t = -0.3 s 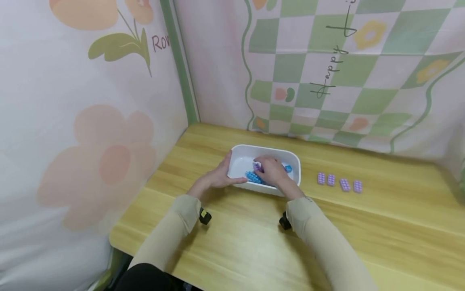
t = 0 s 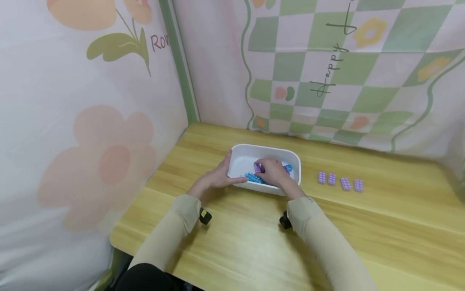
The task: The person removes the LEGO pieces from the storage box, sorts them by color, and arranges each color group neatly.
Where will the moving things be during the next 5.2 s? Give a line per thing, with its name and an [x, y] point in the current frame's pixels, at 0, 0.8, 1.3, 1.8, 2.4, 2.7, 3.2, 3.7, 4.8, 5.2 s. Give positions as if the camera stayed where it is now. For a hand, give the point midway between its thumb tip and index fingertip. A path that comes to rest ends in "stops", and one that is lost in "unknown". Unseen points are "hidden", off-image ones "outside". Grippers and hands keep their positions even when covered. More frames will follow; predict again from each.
purple LEGO brick: [259, 167] [259, 164] [265, 162] [272, 170] [299, 179] [322, 185] [366, 185] [378, 192] [373, 191] [371, 191]
right hand: [264, 169] [264, 166] [270, 162] [277, 170] [305, 179] [327, 185] [372, 186] [384, 192] [353, 170] [309, 165]

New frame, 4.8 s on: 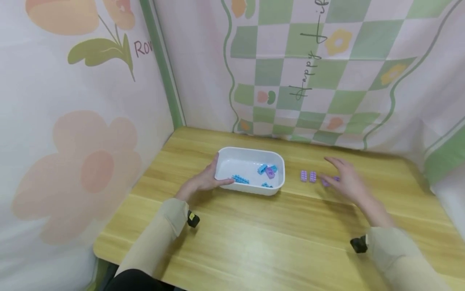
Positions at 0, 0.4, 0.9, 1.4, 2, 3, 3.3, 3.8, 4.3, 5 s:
purple LEGO brick: [270, 173] [270, 173] [270, 171] [270, 173] [268, 175] [268, 170] [271, 167] [276, 162] [266, 165] [270, 166]
right hand: [331, 167] [291, 164] [278, 174] [279, 173] [278, 175] [273, 167] [274, 168] [276, 164] [269, 169] [273, 168]

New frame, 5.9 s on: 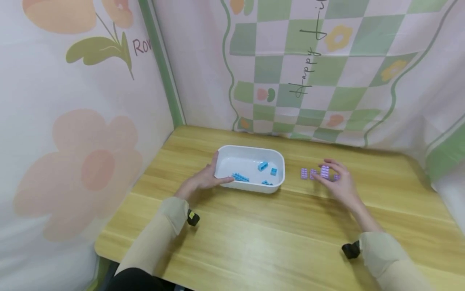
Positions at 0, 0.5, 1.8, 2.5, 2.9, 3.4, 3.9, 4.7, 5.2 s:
purple LEGO brick: [325, 171] [356, 179] [353, 183] stops
right hand: [327, 171] [358, 176] [356, 178] [359, 174] [327, 156] [281, 155] [268, 164] [271, 170] [272, 164]

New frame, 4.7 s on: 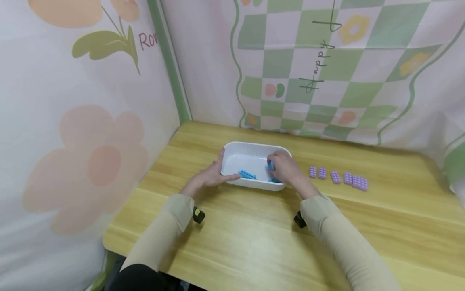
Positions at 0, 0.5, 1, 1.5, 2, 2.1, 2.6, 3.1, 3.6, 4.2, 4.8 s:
medium blue LEGO brick: [271, 166] [271, 163] [273, 159] [294, 161] [311, 180] [314, 185] [317, 191] stops
right hand: [279, 168] [279, 162] [282, 158] [302, 162] [320, 179] [323, 183] [325, 190] [325, 189] [307, 169] [290, 167] [288, 172]

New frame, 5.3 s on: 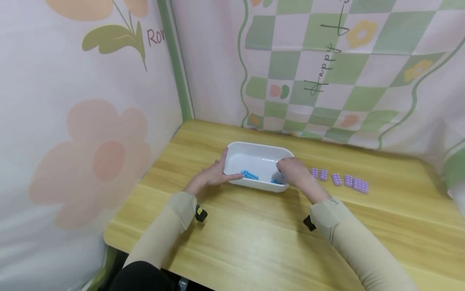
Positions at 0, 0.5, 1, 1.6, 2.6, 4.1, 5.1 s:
small square blue LEGO brick: [281, 170] [280, 168] [291, 163] [316, 173] [329, 199] hidden [327, 200]
right hand: [292, 173] [288, 170] [298, 163] [323, 173] [334, 199] [282, 171] [263, 178]

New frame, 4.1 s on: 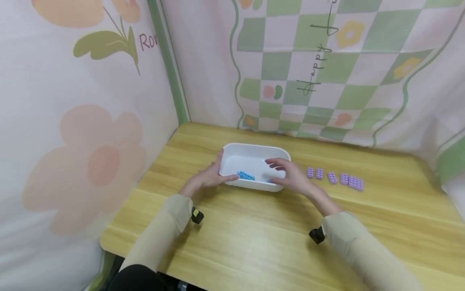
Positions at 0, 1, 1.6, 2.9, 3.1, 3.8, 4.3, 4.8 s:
long blue LEGO brick: [246, 175] [247, 178] [250, 176] [271, 169] [283, 172] [325, 186] [336, 192] [338, 200]
right hand: [277, 171] [259, 178] [261, 176] [278, 169] [290, 173] [333, 186] [343, 193] [343, 201]

